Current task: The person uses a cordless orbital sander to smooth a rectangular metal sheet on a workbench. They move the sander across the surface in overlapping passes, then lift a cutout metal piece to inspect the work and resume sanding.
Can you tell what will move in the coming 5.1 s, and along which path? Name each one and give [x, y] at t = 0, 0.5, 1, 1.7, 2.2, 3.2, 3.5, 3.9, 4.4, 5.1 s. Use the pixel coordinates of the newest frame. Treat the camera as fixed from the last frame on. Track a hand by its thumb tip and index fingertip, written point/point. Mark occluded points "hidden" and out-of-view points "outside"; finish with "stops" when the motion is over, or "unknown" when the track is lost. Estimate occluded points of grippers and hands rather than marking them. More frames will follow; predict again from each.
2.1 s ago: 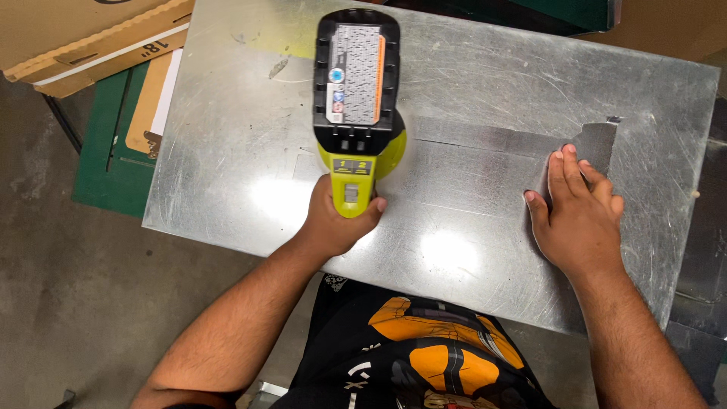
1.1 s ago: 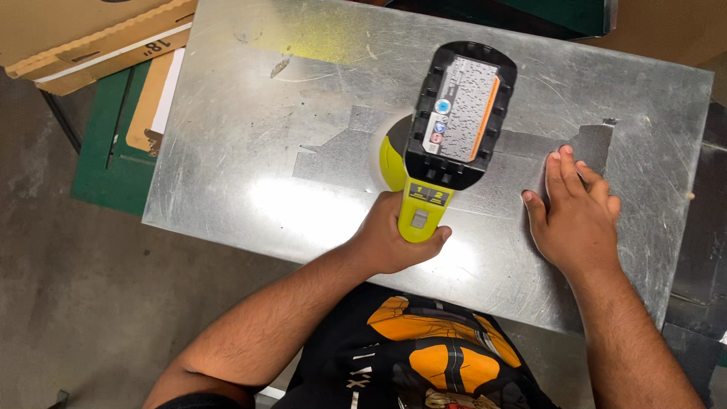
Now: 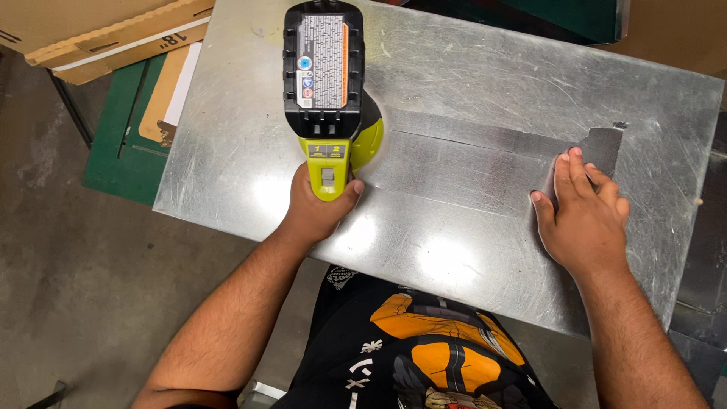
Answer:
green and black cordless orbital sander: [333, 108] [391, 109] [429, 120] [366, 116] [318, 119] [234, 112] [276, 97] [419, 123] [522, 143] [533, 148]
left hand: [362, 183]/[345, 190] [413, 191]/[396, 194] [443, 203]/[418, 206] [392, 193]/[375, 201] [350, 192]/[331, 199] [268, 168]/[259, 174] [309, 176]/[297, 182] [431, 213]/[409, 213] [515, 238]/[498, 227] [526, 238]/[506, 229]
right hand: [537, 193]/[561, 160] [537, 194]/[560, 160] [538, 193]/[561, 159] [536, 193]/[560, 160] [536, 194]/[560, 160] [536, 195]/[561, 160] [536, 195]/[560, 159] [537, 194]/[561, 159] [541, 194]/[560, 172] [583, 204]/[558, 166]

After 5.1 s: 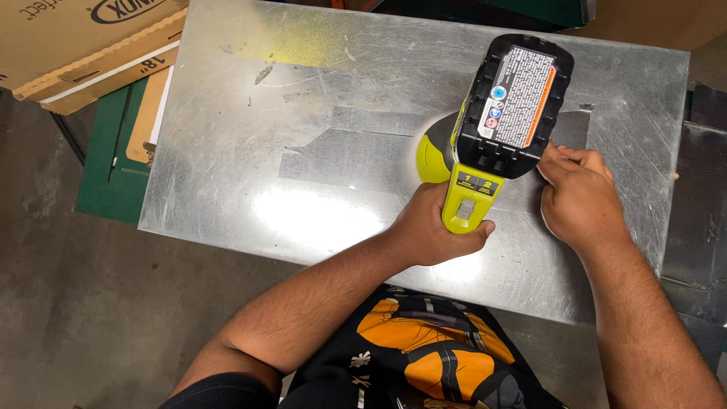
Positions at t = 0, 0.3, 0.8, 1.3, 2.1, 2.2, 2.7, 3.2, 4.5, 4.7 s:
green and black cordless orbital sander: [488, 139] [484, 138] [461, 137] [439, 128] [380, 116] [371, 112] [343, 101] [313, 120] [202, 127] [178, 132]
left hand: [490, 227]/[471, 221] [491, 229]/[474, 219] [473, 223]/[448, 221] [455, 212]/[428, 215] [410, 192]/[391, 193] [401, 187]/[386, 188] [376, 170]/[361, 169] [346, 189]/[331, 198] [249, 185]/[239, 196] [229, 186]/[220, 198]

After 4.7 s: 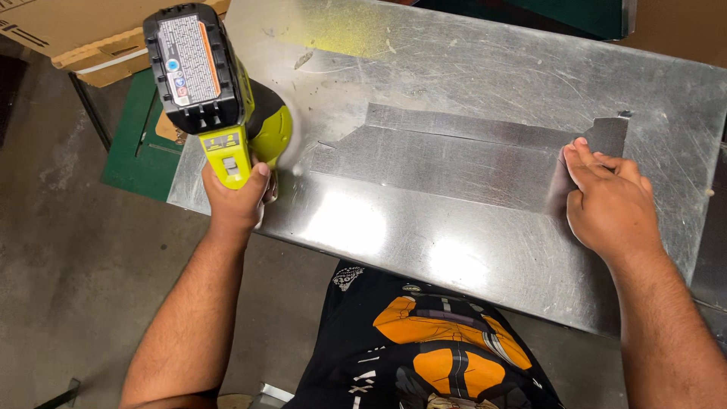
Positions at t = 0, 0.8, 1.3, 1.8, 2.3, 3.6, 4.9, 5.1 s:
green and black cordless orbital sander: [225, 105] [360, 104] [493, 125] [523, 132] [518, 135] [497, 134] [464, 117] [455, 111]
left hand: [268, 162]/[256, 174] [384, 194]/[370, 200] [498, 213]/[472, 212] [526, 224]/[506, 214] [522, 225]/[497, 220] [506, 222]/[482, 217] [481, 201]/[456, 201] [473, 195]/[452, 195]

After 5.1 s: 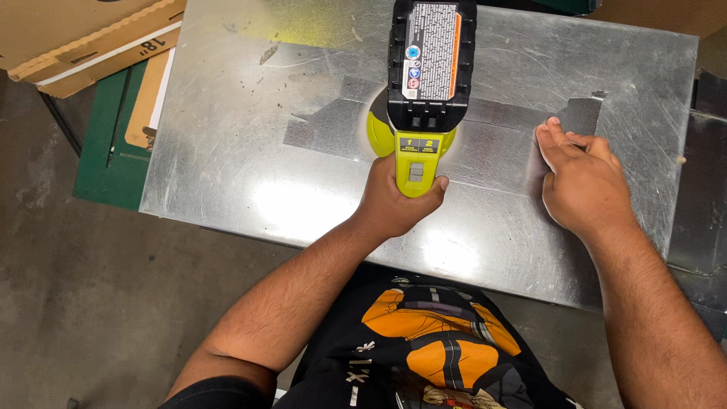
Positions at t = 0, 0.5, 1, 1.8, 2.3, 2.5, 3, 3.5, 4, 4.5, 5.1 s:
green and black cordless orbital sander: [420, 99] [400, 98] [379, 100] [345, 96] [324, 97] [313, 98] [297, 114] [276, 108] [242, 109] [196, 109] [386, 61]
left hand: [445, 182]/[425, 184] [427, 180]/[408, 184] [406, 180]/[388, 186] [379, 171]/[362, 179] [359, 170]/[348, 175] [350, 171]/[337, 175] [334, 185]/[316, 197] [311, 182]/[301, 190] [276, 179]/[267, 187] [241, 182]/[236, 186] [398, 157]/[378, 165]

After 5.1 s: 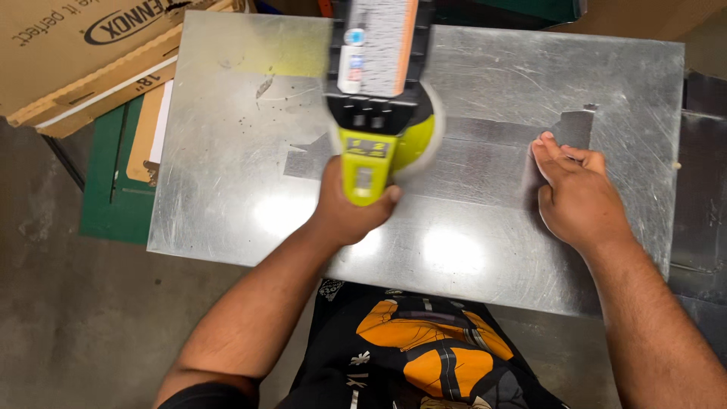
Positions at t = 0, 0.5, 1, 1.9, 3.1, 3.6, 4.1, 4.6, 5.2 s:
green and black cordless orbital sander: [381, 98] [491, 100] [489, 111] [429, 103] [352, 91] [342, 94] [325, 92] [299, 89] [272, 93]
left hand: [399, 189]/[379, 196] [499, 187]/[478, 184] [497, 199]/[475, 195] [442, 185]/[425, 181] [378, 166]/[366, 168] [369, 168]/[356, 172] [355, 165]/[342, 172] [334, 162]/[323, 166] [311, 158]/[298, 162]

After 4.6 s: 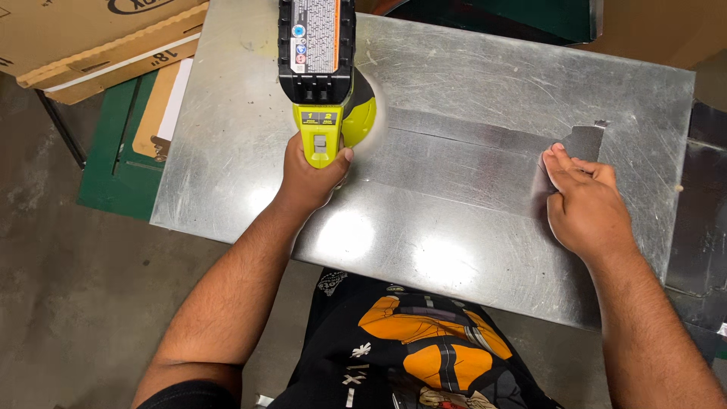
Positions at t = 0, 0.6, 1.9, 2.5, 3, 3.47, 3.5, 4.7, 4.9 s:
green and black cordless orbital sander: [325, 75] [298, 75] [406, 83] [587, 84] [643, 106] outside outside [473, 141] [461, 133]
left hand: [352, 151]/[340, 154] [330, 144]/[316, 147] [440, 179]/[418, 171] [550, 188]/[540, 186] [555, 246]/[587, 197] [405, 171]/[408, 152] [391, 166]/[396, 144] [304, 212]/[301, 170] [315, 217]/[314, 166]
right hand: [563, 194]/[548, 157] [554, 192]/[541, 153] [524, 179]/[512, 165] [529, 168]/[571, 134] [580, 193]/[641, 162] [698, 212]/outside [701, 216]/outside [441, 207]/[476, 195] [430, 199]/[463, 187]

